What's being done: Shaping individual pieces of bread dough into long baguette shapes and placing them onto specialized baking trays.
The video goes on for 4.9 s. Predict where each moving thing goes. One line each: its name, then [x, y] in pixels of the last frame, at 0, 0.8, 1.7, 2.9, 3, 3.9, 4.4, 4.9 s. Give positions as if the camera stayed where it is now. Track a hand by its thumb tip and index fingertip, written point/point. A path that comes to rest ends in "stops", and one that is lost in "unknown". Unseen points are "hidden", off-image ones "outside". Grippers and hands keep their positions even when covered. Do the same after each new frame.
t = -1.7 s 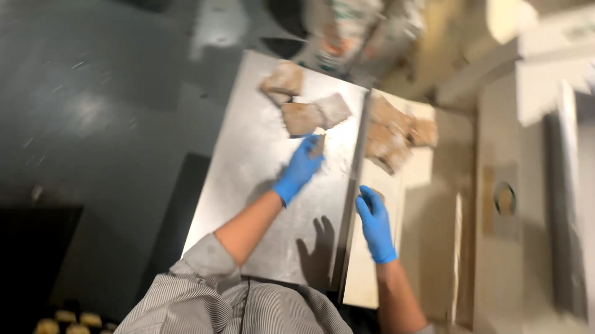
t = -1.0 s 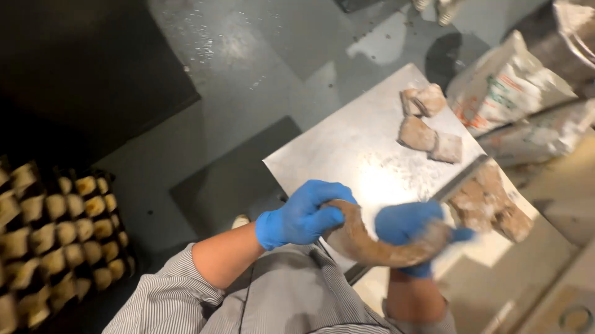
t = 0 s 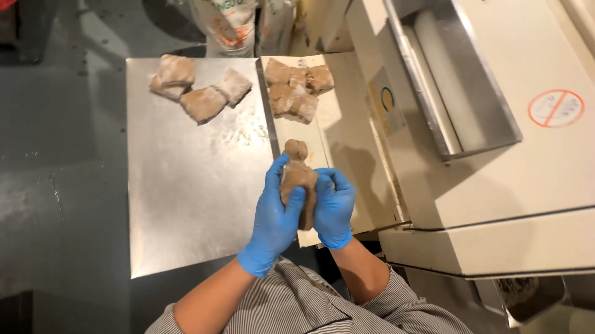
brown dough piece: [299, 190] [472, 64] [295, 167] stops
brown dough piece: [296, 148] [296, 148] [296, 148] [282, 206] [284, 199] [294, 172] [459, 72] [271, 162]
left hand: [302, 193]/[293, 170] [249, 211]/[253, 200] [250, 221]/[253, 213] [285, 187]/[283, 190] [281, 182]/[279, 181] [242, 191]/[238, 179] [220, 205]/[226, 200] [255, 161]/[263, 155]
right hand: [325, 176]/[314, 174] [478, 72]/[482, 62] [296, 146]/[300, 141] [268, 223]/[292, 184] [277, 218]/[293, 194] [302, 179]/[300, 170] [477, 67]/[469, 69] [282, 167]/[274, 157]

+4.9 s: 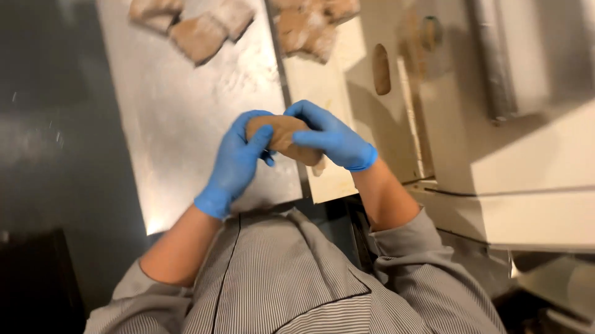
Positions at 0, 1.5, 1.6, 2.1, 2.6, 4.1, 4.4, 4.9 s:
brown dough piece: [284, 136] outside outside outside outside outside outside outside
left hand: [264, 132]/[273, 122] outside outside outside outside outside outside outside
right hand: [297, 139]/[286, 125] outside outside outside outside outside outside outside

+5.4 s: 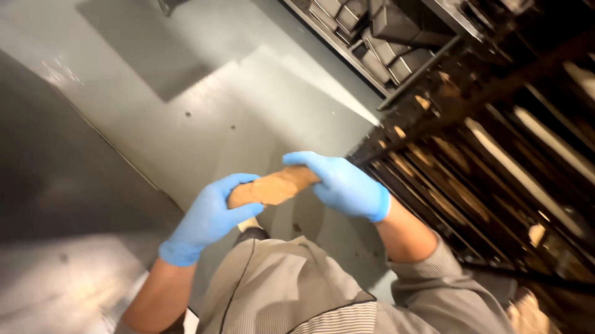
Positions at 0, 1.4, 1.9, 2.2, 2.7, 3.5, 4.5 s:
brown dough piece: [273, 187] outside outside outside outside outside outside
left hand: [258, 209]/[259, 185] outside outside outside outside outside outside
right hand: [319, 188]/[289, 159] outside outside outside outside outside outside

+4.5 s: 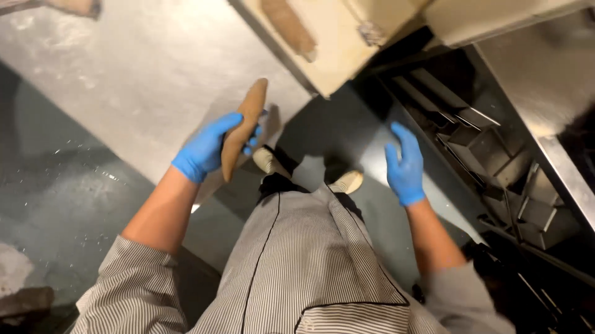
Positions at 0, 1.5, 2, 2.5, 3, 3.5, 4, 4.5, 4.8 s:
brown dough piece: [289, 26] [289, 26] [289, 26] [289, 26] [289, 26] outside [210, 73] [215, 72] [192, 54]
brown dough piece: [244, 128] outside outside outside stops
left hand: [244, 119]/[259, 115] outside outside [559, 194]/[548, 181] [398, 210]/[386, 195] [305, 132]/[291, 118] [205, 92]/[187, 89] [193, 96]/[187, 88] [185, 47]/[168, 25]
right hand: [388, 144]/[395, 125] outside outside outside [372, 62]/[361, 62] [300, 7]/outside [221, 66]/[223, 49] [237, 56]/[239, 55] [191, 45]/[182, 18]

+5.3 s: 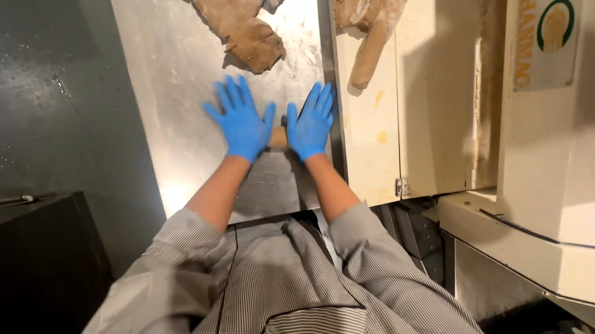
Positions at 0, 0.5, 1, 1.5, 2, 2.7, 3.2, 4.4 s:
brown dough piece: [278, 137] [280, 154] [289, 157] [329, 206] outside outside outside hidden
left hand: [273, 112]/[244, 84] [272, 166]/[257, 121] [263, 178]/[277, 147] [317, 199]/[318, 183] outside outside outside outside
right hand: [287, 110]/[316, 89] [287, 161]/[307, 128] [286, 168]/[304, 138] [385, 315]/[398, 304] outside outside outside [429, 242]/[418, 231]

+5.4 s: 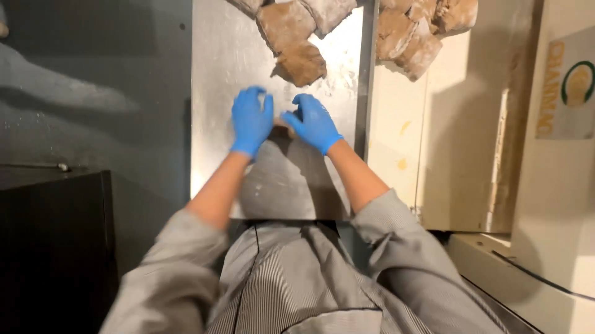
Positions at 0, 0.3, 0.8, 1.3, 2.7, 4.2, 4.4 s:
brown dough piece: [282, 125] [284, 164] [290, 154] [293, 139] outside outside outside
left hand: [273, 103]/[265, 97] [282, 173]/[280, 147] [288, 145]/[281, 117] [286, 140]/[274, 112] outside outside outside
right hand: [287, 115]/[301, 101] [288, 171]/[300, 148] [297, 142]/[321, 120] [304, 130]/[329, 109] outside outside outside

